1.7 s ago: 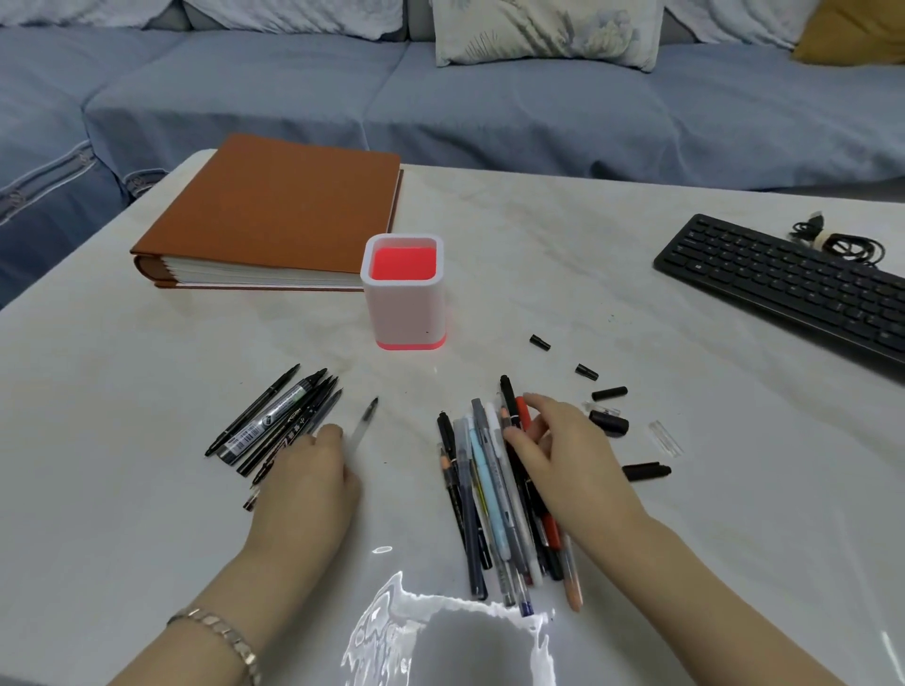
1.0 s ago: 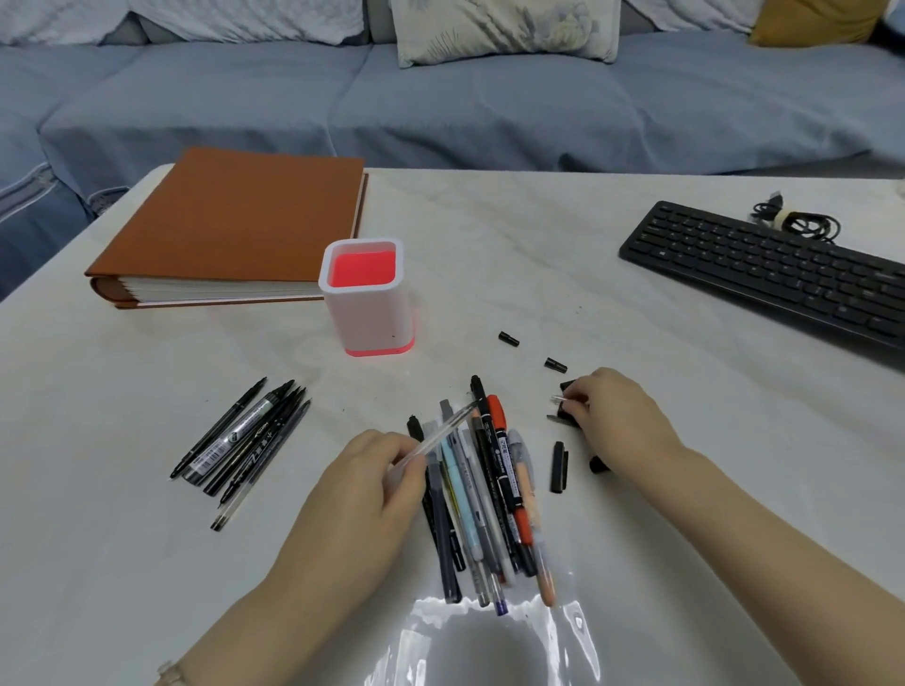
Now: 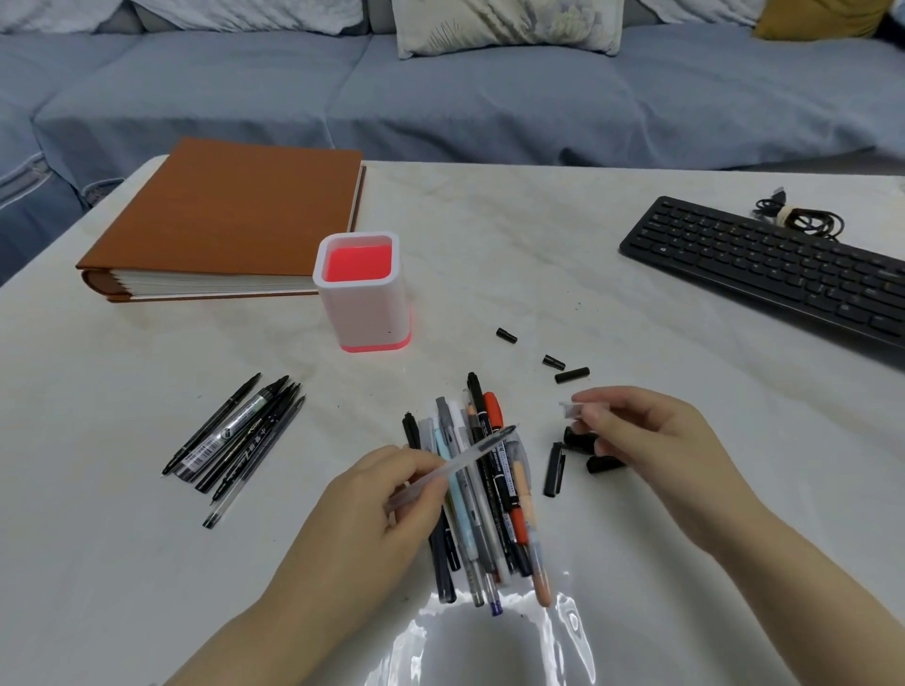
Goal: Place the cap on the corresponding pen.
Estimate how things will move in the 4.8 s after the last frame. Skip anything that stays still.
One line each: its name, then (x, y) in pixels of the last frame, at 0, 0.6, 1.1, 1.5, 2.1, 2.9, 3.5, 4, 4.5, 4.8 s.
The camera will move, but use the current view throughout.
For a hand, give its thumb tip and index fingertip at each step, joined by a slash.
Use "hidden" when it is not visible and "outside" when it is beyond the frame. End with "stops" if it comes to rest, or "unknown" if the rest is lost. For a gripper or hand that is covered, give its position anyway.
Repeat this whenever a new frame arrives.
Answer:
frosted white gel pen: (443, 471) (468, 482) (465, 479) (478, 483) (453, 458) (487, 502) stops
clear pen cap: (577, 410) (565, 446) (569, 436) (553, 451) (519, 407) (442, 424) hidden hidden hidden hidden
dark gray gel pen: (254, 463) (254, 463) (254, 463) (254, 463) (254, 463) (310, 435) (418, 441) (459, 462) (455, 474) (456, 480)
clear pen cap: (630, 421) (630, 421) (630, 421) (630, 421) (630, 421) (630, 421) (634, 420) (584, 413) (561, 420) (535, 443)
black twin-tip marker: (254, 446) (254, 446) (254, 446) (254, 446) (254, 446) (306, 428) (329, 461) stops
left hand: (447, 476)/(469, 485) (472, 494)/(493, 488) (465, 501)/(486, 481) (467, 494)/(492, 464) (423, 466)/(423, 462) (277, 518)/(281, 492) (414, 446)/(413, 461) (462, 469)/(482, 447) (461, 483)/(487, 472) (469, 491)/(496, 475)
right hand: (579, 407)/(568, 401) (558, 447)/(543, 438) (562, 435)/(548, 427) (541, 458)/(533, 457) (482, 415)/(495, 358) (471, 430)/(457, 391) (634, 410)/(634, 410) (563, 417)/(553, 406) (564, 428)/(544, 394) (531, 459)/(514, 437)

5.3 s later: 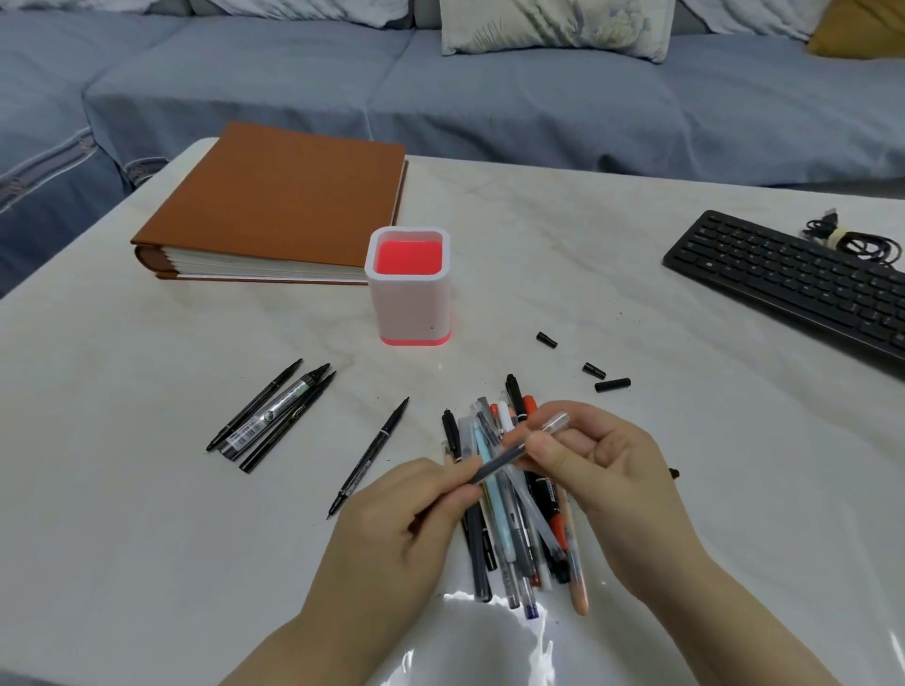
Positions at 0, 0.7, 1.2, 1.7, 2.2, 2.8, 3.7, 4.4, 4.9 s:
dark gray gel pen: (482, 472) (393, 439) (408, 493) (462, 469) stops
clear pen cap: (549, 427) (476, 412) (425, 402) (429, 411) (433, 420) stops
black twin-tip marker: (369, 457) (369, 457) (358, 445) (413, 426) (479, 461) (508, 474) (512, 467) (483, 463) (507, 458)
black marker cap with clip: (593, 480) (593, 480) (593, 480) (594, 475) (631, 391) (614, 376) (612, 413) (676, 398) (676, 398)
black marker cap with clip: (673, 474) (673, 474) (673, 474) (673, 474) (673, 474) hidden hidden (652, 472) (686, 419)
left hand: (477, 485)/(500, 458) (421, 467)/(439, 474) (368, 442)/(357, 440) (421, 437)/(427, 432) (480, 478)/(503, 473) (514, 485)/(547, 451) (511, 464)/(541, 459) (488, 468)/(512, 459) (515, 463)/(544, 452)
right hand: (515, 434)/(516, 426) (461, 422)/(454, 416) (407, 430)/(409, 392) (579, 427)/(574, 428) (615, 391)/(609, 361) (595, 384)/(597, 338) (593, 422)/(600, 388) (645, 470)/(640, 458) (658, 410)/(650, 415)

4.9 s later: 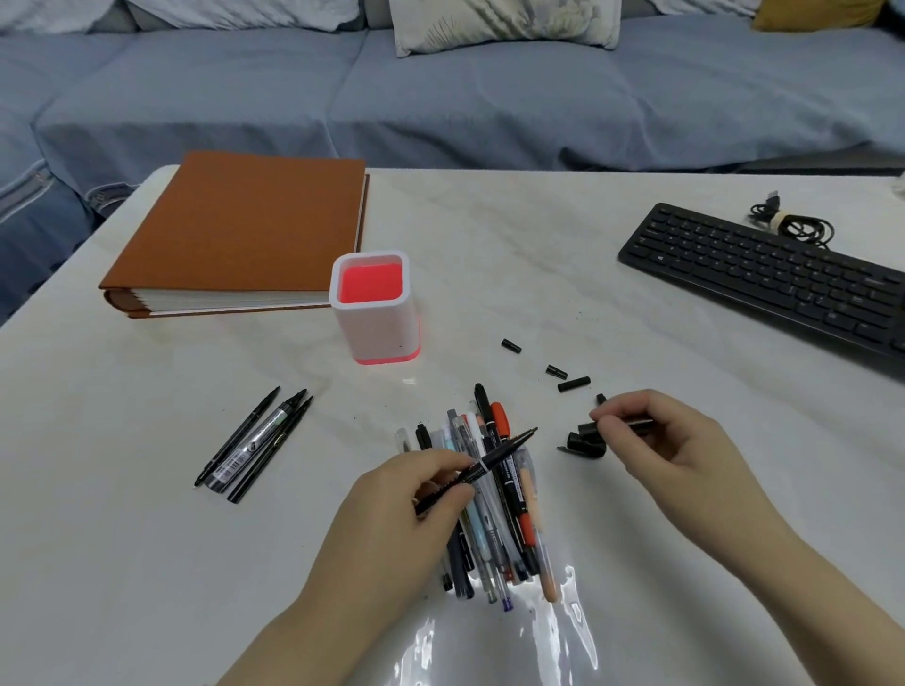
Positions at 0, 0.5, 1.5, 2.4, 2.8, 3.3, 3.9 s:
black twin-tip marker: (464, 478) (475, 490) (367, 433) (430, 465) (417, 469) (420, 475) (433, 484)
black marker cap with clip: (619, 427) (566, 452) (306, 415) (355, 466) (342, 474) (344, 480) (360, 487)
small black cap: (556, 372) (556, 372) (551, 367) (534, 470) (541, 458) (544, 463) (542, 475)
left hand: (475, 479)/(495, 470) (485, 492)/(514, 486) (373, 426)/(357, 420) (426, 459)/(422, 453) (417, 461)/(415, 464) (420, 469)/(422, 473) (445, 494)/(423, 477)
right hand: (600, 418)/(590, 425) (548, 449)/(536, 451) (550, 365)/(554, 360) (507, 484)/(501, 462) (514, 471)/(511, 454) (518, 476)/(515, 456) (512, 487)/(507, 482)

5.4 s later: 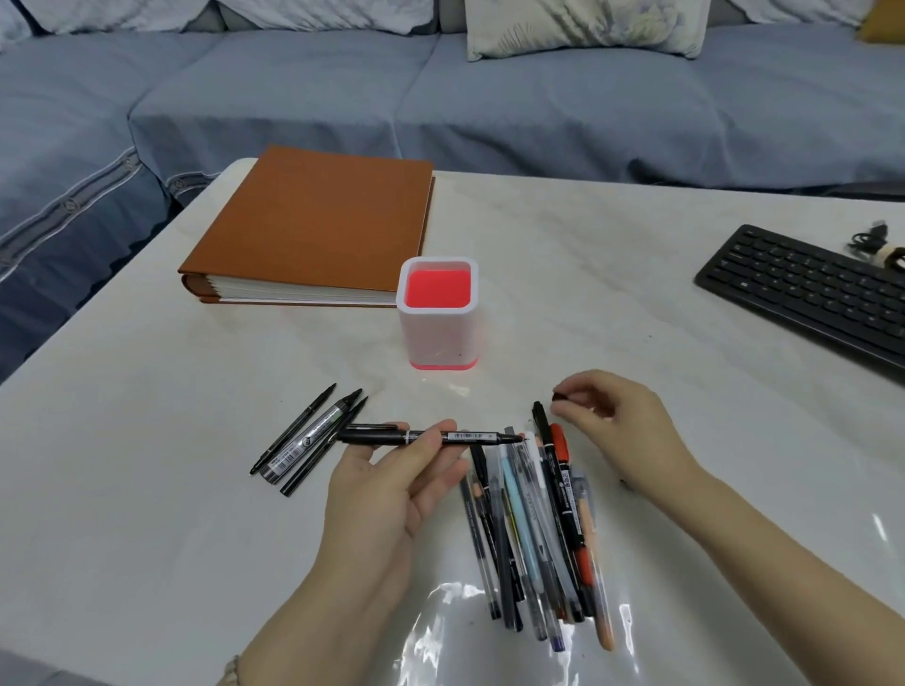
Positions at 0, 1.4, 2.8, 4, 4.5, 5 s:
black twin-tip marker: (434, 437) (499, 490) (509, 497) stops
black marker cap with clip: (371, 434) (459, 447) (494, 435) stops
slim black pen: (321, 451) (321, 451) (482, 493) (601, 565) (582, 619) (471, 531)
slim black pen cap: (651, 418) (651, 418) (640, 412) (639, 499) (593, 523) (553, 431)
left hand: (436, 435)/(419, 424) (441, 466)/(442, 483) (467, 485)/(492, 506) (541, 540)/(566, 500) (526, 547)/(552, 519) (457, 478)/(473, 494)
right hand: (551, 401)/(546, 394) (514, 513)/(509, 519) (637, 409)/(637, 403) (613, 498)/(597, 488) (580, 528)/(547, 497) (514, 450)/(498, 443)

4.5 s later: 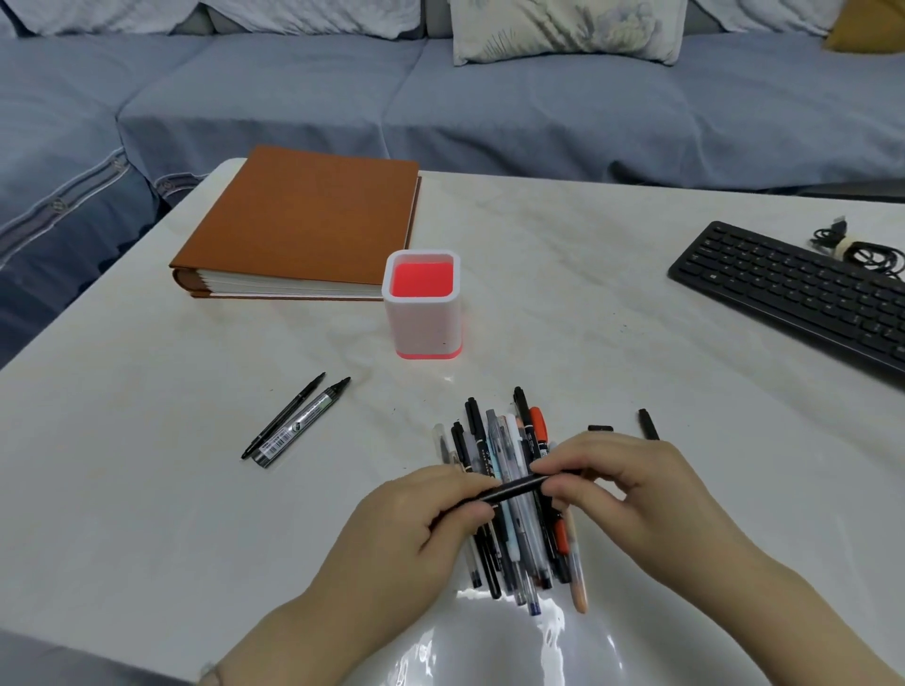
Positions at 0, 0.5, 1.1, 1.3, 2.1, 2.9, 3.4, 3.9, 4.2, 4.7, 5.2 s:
slim black pen: (506, 491) (456, 456) (441, 507) (326, 524) stops
slim black pen cap: (554, 477) (520, 404) (423, 470) (398, 487) (398, 487) (398, 487) (398, 487) (398, 487) (398, 487) (398, 487) hidden
thick silver and black marker: (298, 424) (298, 424) (330, 432) (365, 453) (368, 457) (413, 473) (448, 491) (368, 513) (363, 474) (390, 519) (462, 540)
thick black marker cap: (624, 458) (624, 458) (624, 458) (624, 458) (596, 457) (544, 449) (544, 459) (497, 454) (458, 417) (421, 448) hidden
black twin-tip marker: (284, 416) (284, 416) (284, 416) (284, 416) (284, 416) (284, 416) (284, 416) (284, 416) (284, 416) (310, 417) (438, 424)
left hand: (497, 505)/(521, 481) (437, 452)/(451, 466) (324, 450)/(332, 429) (368, 464)/(385, 442) (361, 462)/(375, 458) (429, 465)/(443, 444) (471, 498)/(491, 454) (446, 516)/(471, 504) (332, 440)/(347, 426) (298, 422)/(304, 423) (436, 435)/(456, 427)
right hand: (544, 484)/(516, 459) (489, 424)/(474, 418) (445, 486)/(452, 487) (490, 469)/(485, 464) (573, 455)/(582, 446) (521, 453)/(522, 440) (522, 477)/(509, 447) (467, 477)/(465, 462) (435, 410)/(435, 413) (412, 447)/(414, 423) (602, 428)/(593, 423)

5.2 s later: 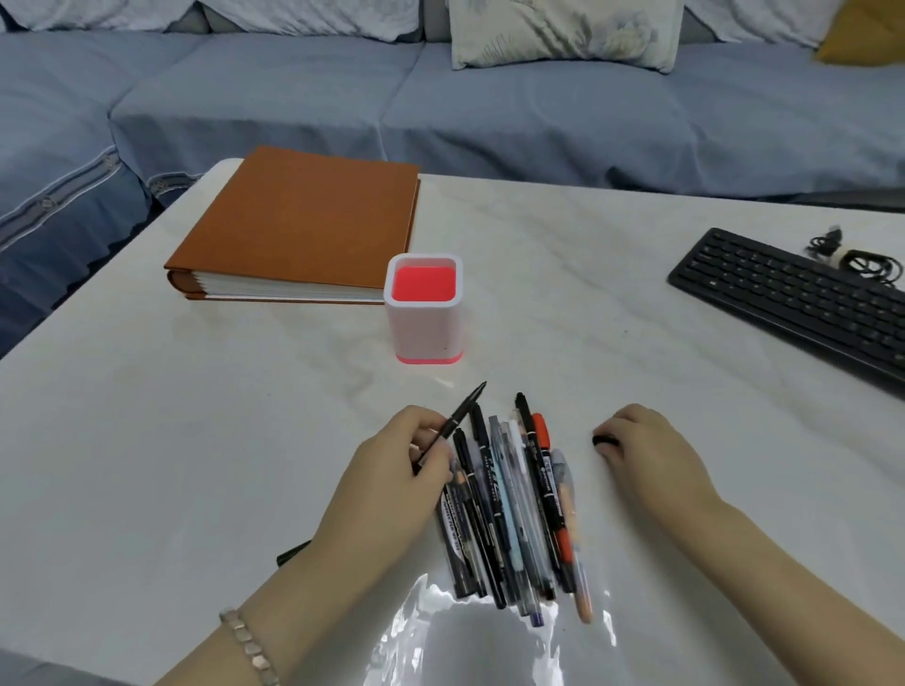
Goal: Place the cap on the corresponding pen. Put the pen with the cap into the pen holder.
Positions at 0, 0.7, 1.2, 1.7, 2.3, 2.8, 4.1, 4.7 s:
white and pink pen holder: (426, 308) (426, 308) (426, 308) (426, 308) (426, 308) (426, 308) (418, 314) (364, 407)
black marker cap with clip: (650, 436) (650, 436) (650, 436) (655, 429) (621, 431) (610, 432) (583, 246) (258, 371)
small black cap: (605, 440) (579, 462) (568, 471) hidden hidden hidden (465, 304) hidden
black twin-tip marker: (444, 431) (453, 422) (477, 447) (504, 432) (507, 484) (525, 493) (530, 274) (298, 402)
left hand: (442, 442)/(463, 435) (451, 405)/(456, 399) (492, 440)/(493, 430) (502, 438)/(526, 426) (510, 485)/(532, 479) (521, 501)/(552, 484) (389, 334)/(388, 330) (343, 433)/(348, 413)
right hand: (605, 435)/(596, 429) (552, 470)/(549, 458) (538, 472)/(539, 468) (633, 440)/(626, 426) (612, 421)/(615, 379) (600, 423)/(610, 403) (562, 260)/(583, 244) (473, 401)/(488, 369)

